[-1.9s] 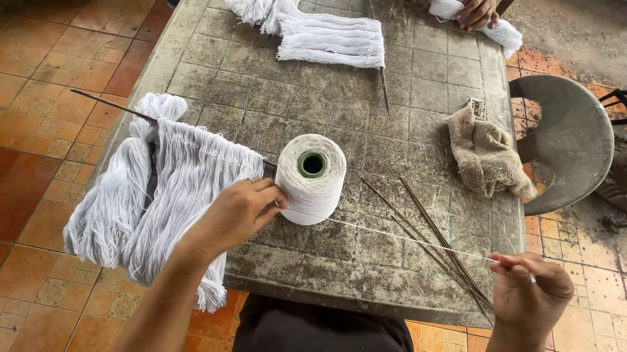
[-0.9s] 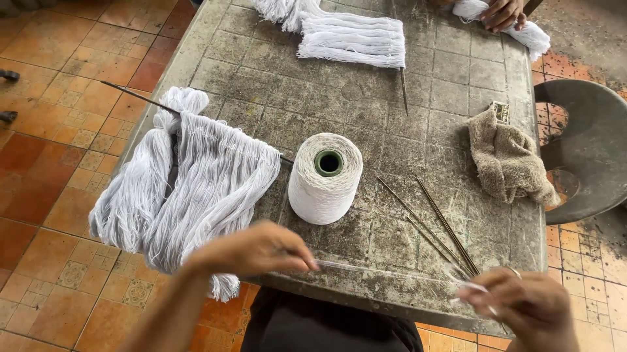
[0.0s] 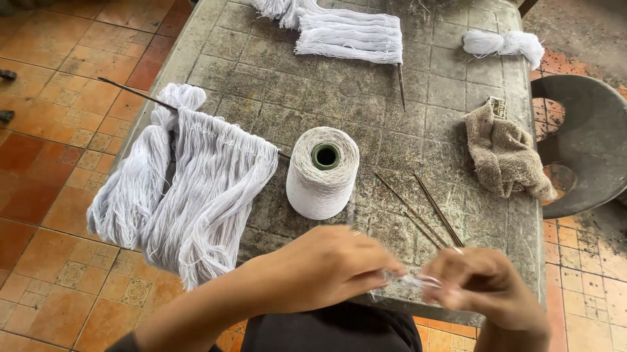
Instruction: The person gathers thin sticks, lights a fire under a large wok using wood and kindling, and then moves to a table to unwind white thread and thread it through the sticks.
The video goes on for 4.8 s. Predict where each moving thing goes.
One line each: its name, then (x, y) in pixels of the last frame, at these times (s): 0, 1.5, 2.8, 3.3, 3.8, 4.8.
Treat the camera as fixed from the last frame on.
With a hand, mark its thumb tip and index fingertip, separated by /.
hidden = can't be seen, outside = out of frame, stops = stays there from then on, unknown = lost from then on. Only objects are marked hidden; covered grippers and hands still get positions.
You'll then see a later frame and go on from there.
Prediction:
strand of white thread: (411, 281) (414, 241) (378, 253) (412, 255) (423, 275) (385, 247)
left hand: (387, 282)/(395, 275) (275, 234)/(289, 238) (258, 192)/(263, 203) (448, 150)/(436, 159) (456, 198)/(474, 211) (311, 254)/(308, 255)
right hand: (448, 300)/(444, 303) (552, 291)/(568, 303) (512, 305)/(505, 299) (433, 193)/(427, 184) (512, 346)/outside unknown

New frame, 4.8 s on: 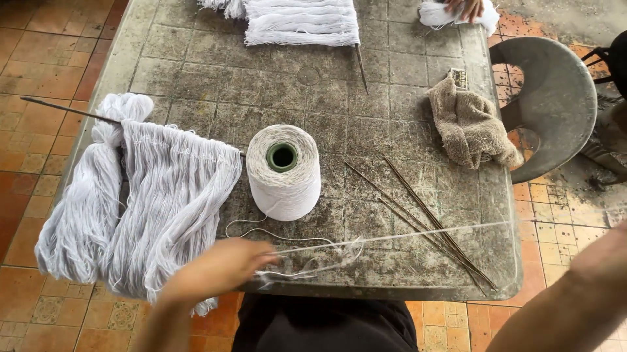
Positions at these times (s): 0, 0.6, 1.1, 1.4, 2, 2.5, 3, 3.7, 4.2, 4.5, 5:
thin wooden stick: (431, 242) (431, 242) (431, 242) (431, 239) (443, 199) (453, 192) (456, 234) (455, 242) (456, 243) (462, 244) (467, 247)
strand of white thread: (358, 242) (283, 240) (278, 246) (271, 250) (266, 252) (263, 256) (259, 260) stops
left hand: (282, 262)/(281, 262) (390, 234)/(393, 229) (379, 246)/(379, 243) (355, 228)/(357, 228) (355, 224)/(356, 222) (363, 232)/(365, 231) (351, 226)/(354, 226) (371, 241)/(372, 238) (368, 243)/(376, 238) (366, 248)/(361, 258) (369, 250)/(369, 257)

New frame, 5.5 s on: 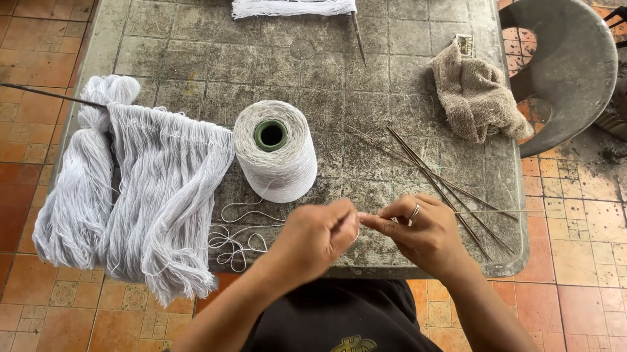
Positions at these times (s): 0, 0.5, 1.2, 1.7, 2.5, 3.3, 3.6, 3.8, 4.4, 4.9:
thin wooden stick: (451, 213) (445, 206) (444, 207) (442, 204) (439, 204) (432, 202) (435, 200) (431, 196) (436, 193) (436, 199)
left hand: (355, 220)/(352, 236) (353, 210)/(344, 225) (362, 224)/(356, 239) (366, 234)/(356, 244) (362, 228)/(358, 242) (343, 204)/(345, 215) (353, 207)/(350, 225) (350, 212)/(351, 225) (367, 225)/(360, 237) (359, 200)/(358, 224)
right hand: (385, 215)/(362, 219) (377, 213)/(361, 218) (381, 208)/(364, 214) (374, 209)/(368, 216) (370, 215)/(366, 213) (371, 215)/(360, 222) (368, 212)/(361, 217) (371, 206)/(363, 211) (373, 207)/(369, 206) (375, 208)/(370, 212)

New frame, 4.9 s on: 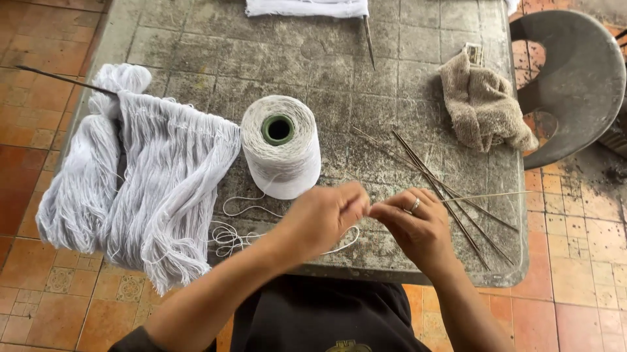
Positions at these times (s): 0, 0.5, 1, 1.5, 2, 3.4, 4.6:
thin wooden stick: (439, 201) (434, 202) (434, 206) (428, 208) (435, 207) (427, 199) (428, 198)
strand of white thread: (240, 235) (244, 237) (288, 250) (288, 251) (254, 236) (254, 227) (249, 236)
left hand: (362, 199)/(360, 223) (363, 188)/(361, 213) (363, 181)/(363, 204) (361, 187)/(360, 207) (362, 194)/(364, 212) (355, 189)/(353, 207) (373, 218)/(369, 229)

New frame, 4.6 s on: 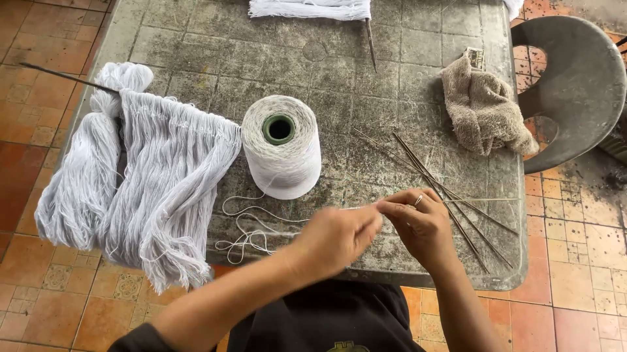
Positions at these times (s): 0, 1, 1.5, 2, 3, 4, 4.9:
thin wooden stick: (431, 201) (426, 204) (433, 208) (425, 206) (415, 192) (425, 198) (430, 207)
strand of white thread: (252, 235) (256, 233) (265, 231) (266, 224) (265, 219) (262, 219) (290, 247)
left hand: (375, 220)/(371, 231) (377, 221)/(383, 234) (371, 206)/(373, 223) (368, 202)/(372, 220) (377, 213)/(381, 217) (367, 202)/(367, 219) (363, 203)/(365, 215)
right hand: (385, 206)/(378, 210) (390, 208)/(390, 208) (391, 213)/(387, 213) (388, 210)/(383, 212) (382, 193)/(381, 187) (380, 203)/(374, 206) (377, 220)/(375, 221)

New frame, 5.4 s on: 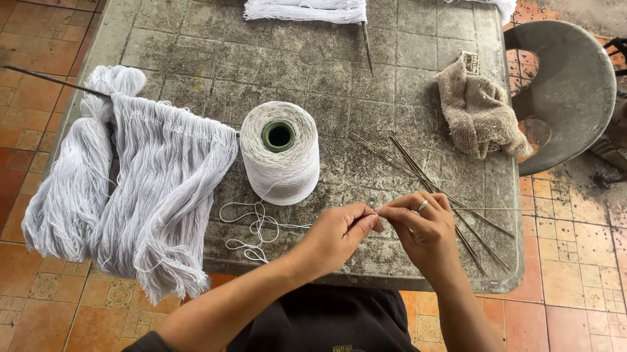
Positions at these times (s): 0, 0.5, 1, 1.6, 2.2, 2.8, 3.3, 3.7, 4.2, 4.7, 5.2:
thin wooden stick: (431, 209) (432, 206) (418, 213) (416, 216) (407, 219) (348, 150) (350, 147) (365, 136) (371, 140) stops
left hand: (376, 214)/(381, 228) (382, 220)/(388, 234) (376, 205)/(371, 220) (374, 214)/(374, 227) (369, 256)/(375, 254) (368, 206)/(363, 201) (367, 202)/(369, 198) (370, 200)/(373, 197) stops
right hand: (386, 210)/(382, 218) (392, 208)/(389, 210) (383, 224)/(391, 217) (384, 223)/(383, 224) (379, 245)/(374, 252) (362, 215)/(369, 201) (367, 210)/(373, 203) (369, 218)/(366, 217) (360, 215)/(364, 217) (360, 216)/(369, 219) (358, 220)/(369, 214)

